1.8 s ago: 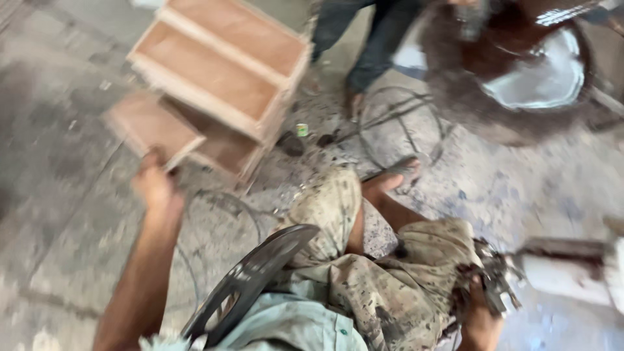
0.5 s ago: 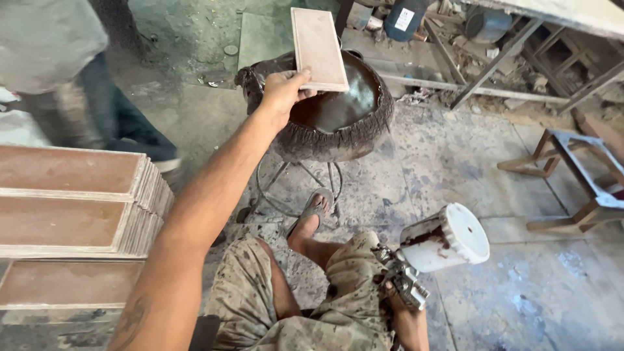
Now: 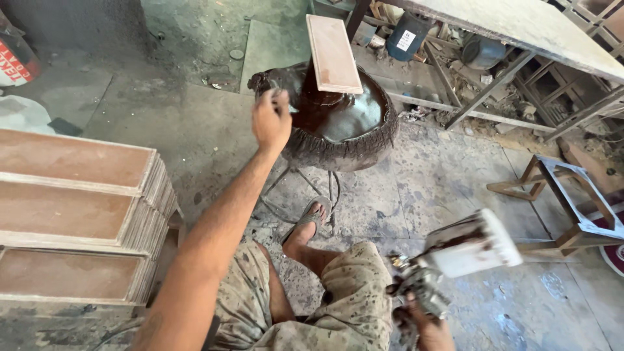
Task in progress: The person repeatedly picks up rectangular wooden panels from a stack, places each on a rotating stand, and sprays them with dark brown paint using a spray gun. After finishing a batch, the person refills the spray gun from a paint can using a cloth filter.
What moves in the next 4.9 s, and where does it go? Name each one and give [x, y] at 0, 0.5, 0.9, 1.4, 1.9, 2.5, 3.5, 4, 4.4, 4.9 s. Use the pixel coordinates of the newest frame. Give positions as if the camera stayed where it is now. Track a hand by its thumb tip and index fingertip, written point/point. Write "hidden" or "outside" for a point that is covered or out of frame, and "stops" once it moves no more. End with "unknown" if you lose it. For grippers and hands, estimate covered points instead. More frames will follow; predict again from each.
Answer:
spray gun with white cup: [447, 261] [580, 237] outside outside [587, 196] outside outside outside outside outside
paint-caked rotating stand: [331, 119] [321, 117] [318, 118] [320, 118] [321, 121] [320, 123] [329, 121] [330, 120] [330, 113] [327, 110]
left hand: [287, 91]/[280, 91] [297, 142]/[288, 125] [324, 165]/[311, 145] [333, 187]/[317, 150] [346, 209]/[342, 180] [264, 120]/[254, 102] [317, 190]/[304, 169] [314, 181]/[320, 161] [326, 192]/[331, 164] [333, 182]/[337, 153]
right hand: [412, 294]/[402, 281] [607, 286]/[538, 258] outside/[585, 255] outside/[602, 229] [602, 238]/[519, 236] outside/[600, 200] outside/[612, 282] outside outside outside/[614, 227]

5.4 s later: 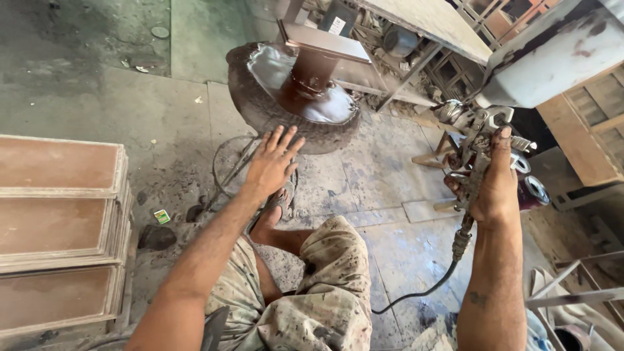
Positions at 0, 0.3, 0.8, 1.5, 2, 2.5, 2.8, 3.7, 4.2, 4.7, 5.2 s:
spray gun with white cup: [502, 102] [490, 87] [488, 69] [495, 55] [435, 184] [382, 223] [382, 226] [394, 231] [390, 225] [384, 226] [381, 222]
rectangular wooden panel: [54, 297] [54, 297] [54, 297] [54, 297] [54, 297] [54, 297] [26, 308] [7, 318] outside outside [218, 308]
left hand: [297, 164]/[304, 138] [307, 172]/[313, 144] [313, 175]/[317, 146] [317, 175]/[320, 147] [254, 218]/[248, 191] [137, 289]/[122, 263] [125, 295]/[104, 269] [65, 304]/[19, 320] [3, 324]/outside outside [215, 235]/[220, 222]
right hand: [511, 131]/[466, 140] [506, 112]/[462, 120] [498, 93]/[458, 107] [502, 82]/[472, 87] [434, 207]/[407, 205] [379, 251]/[367, 250] [378, 251]/[366, 252] [387, 257]/[374, 267] [383, 249]/[370, 259] [381, 254]/[364, 260] [378, 255]/[349, 255]

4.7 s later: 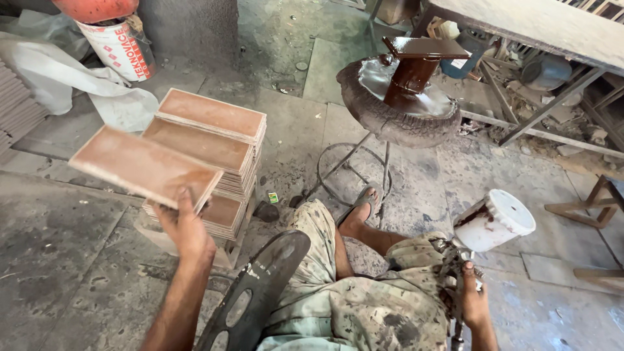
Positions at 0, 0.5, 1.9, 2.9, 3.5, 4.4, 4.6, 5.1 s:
spray gun with white cup: [478, 236] [472, 224] [430, 224] [398, 241] [378, 227] [459, 262] [446, 267] [455, 252]
rectangular wooden panel: [146, 169] [300, 135] [311, 124] [351, 185] [339, 197] [336, 160] [324, 174] [353, 144]
left hand: [182, 191]/[165, 188] [311, 162]/[316, 159] [337, 200]/[324, 177] [323, 230]/[315, 212] [311, 217]/[313, 215] [335, 181]/[328, 181] [322, 189]/[319, 188] [342, 175]/[336, 171]
right hand: [469, 264]/[449, 269] [463, 257]/[431, 254] [438, 269]/[395, 273] [404, 264]/[401, 272] [384, 255]/[378, 262] [453, 298]/[432, 308] [443, 304]/[426, 312] [448, 287]/[436, 293]

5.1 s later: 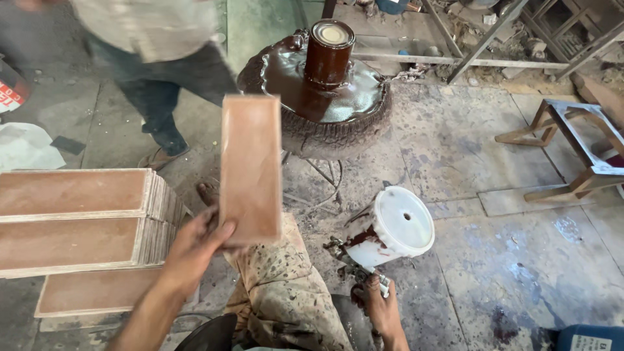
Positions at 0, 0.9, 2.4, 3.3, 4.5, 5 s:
spray gun with white cup: [380, 239] [463, 226] [600, 133] [594, 102] outside outside
rectangular wooden panel: [251, 169] [344, 47] stops
left hand: [231, 225]/[232, 212] [302, 84]/[289, 77] [320, 177]/[314, 145] [356, 208]/[355, 173] [301, 169]/[287, 140] [332, 190]/[327, 158]
right hand: [375, 278]/[369, 281] [457, 264]/[428, 261] outside/[556, 161] [623, 125]/[558, 129] outside/[612, 238] outside/[590, 213]

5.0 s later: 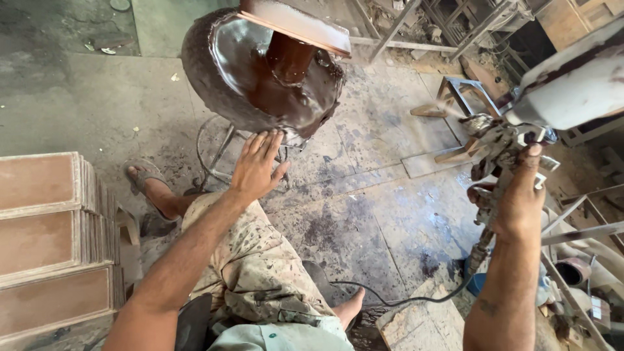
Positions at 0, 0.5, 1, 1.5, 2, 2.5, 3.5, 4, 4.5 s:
spray gun with white cup: [531, 122] [479, 89] [503, 49] [468, 34] [474, 46] [287, 170] [262, 184] [260, 183] [256, 183]
rectangular wooden panel: [53, 302] [53, 302] [53, 302] [53, 302] [53, 302] [53, 302] [23, 302] [8, 309] outside
left hand: [289, 161]/[279, 131] [274, 154]/[270, 122] [288, 158]/[283, 126] [291, 158]/[284, 126] [284, 162]/[278, 130] [161, 256]/[140, 239] [108, 284]/[31, 299] [98, 298]/[22, 319] outside
right hand: [541, 150]/[495, 152] [493, 115]/[444, 123] [511, 72]/[472, 85] [480, 56]/[439, 72] [482, 71]/[445, 76] [299, 205]/[294, 214] [275, 214]/[285, 216] stops

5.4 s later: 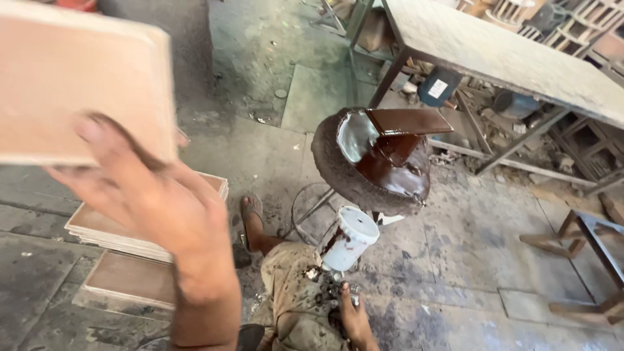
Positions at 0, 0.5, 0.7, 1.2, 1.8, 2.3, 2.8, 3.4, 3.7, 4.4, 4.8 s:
spray gun with white cup: [343, 252] [334, 253] [336, 255] [331, 260] [328, 265] [329, 262] [314, 271] [318, 273] [317, 271] [321, 272] [321, 281]
rectangular wooden panel: [78, 88] [91, 118] [92, 112] [162, 104] [214, 93] [296, 85] [264, 95] [272, 115] [279, 106] [310, 117] [478, 169]
left hand: [106, 147]/[68, 129] [128, 170]/[127, 168] [137, 161]/[106, 147] [190, 151]/[185, 140] [234, 139]/[161, 135] [296, 131]/[292, 112] [276, 132]/[244, 104] [271, 154]/[249, 158] [289, 160]/[216, 131] [328, 177]/[244, 131] [401, 210]/[406, 189]
right hand: [346, 288]/[344, 292] [337, 288]/[336, 294] [338, 291]/[337, 295] [334, 297]/[342, 302] [331, 301]/[330, 307] [332, 298]/[332, 303] [320, 307]/[320, 304] [324, 309]/[324, 303] [323, 306]/[322, 302] [326, 308]/[327, 303] [330, 307]/[334, 305]

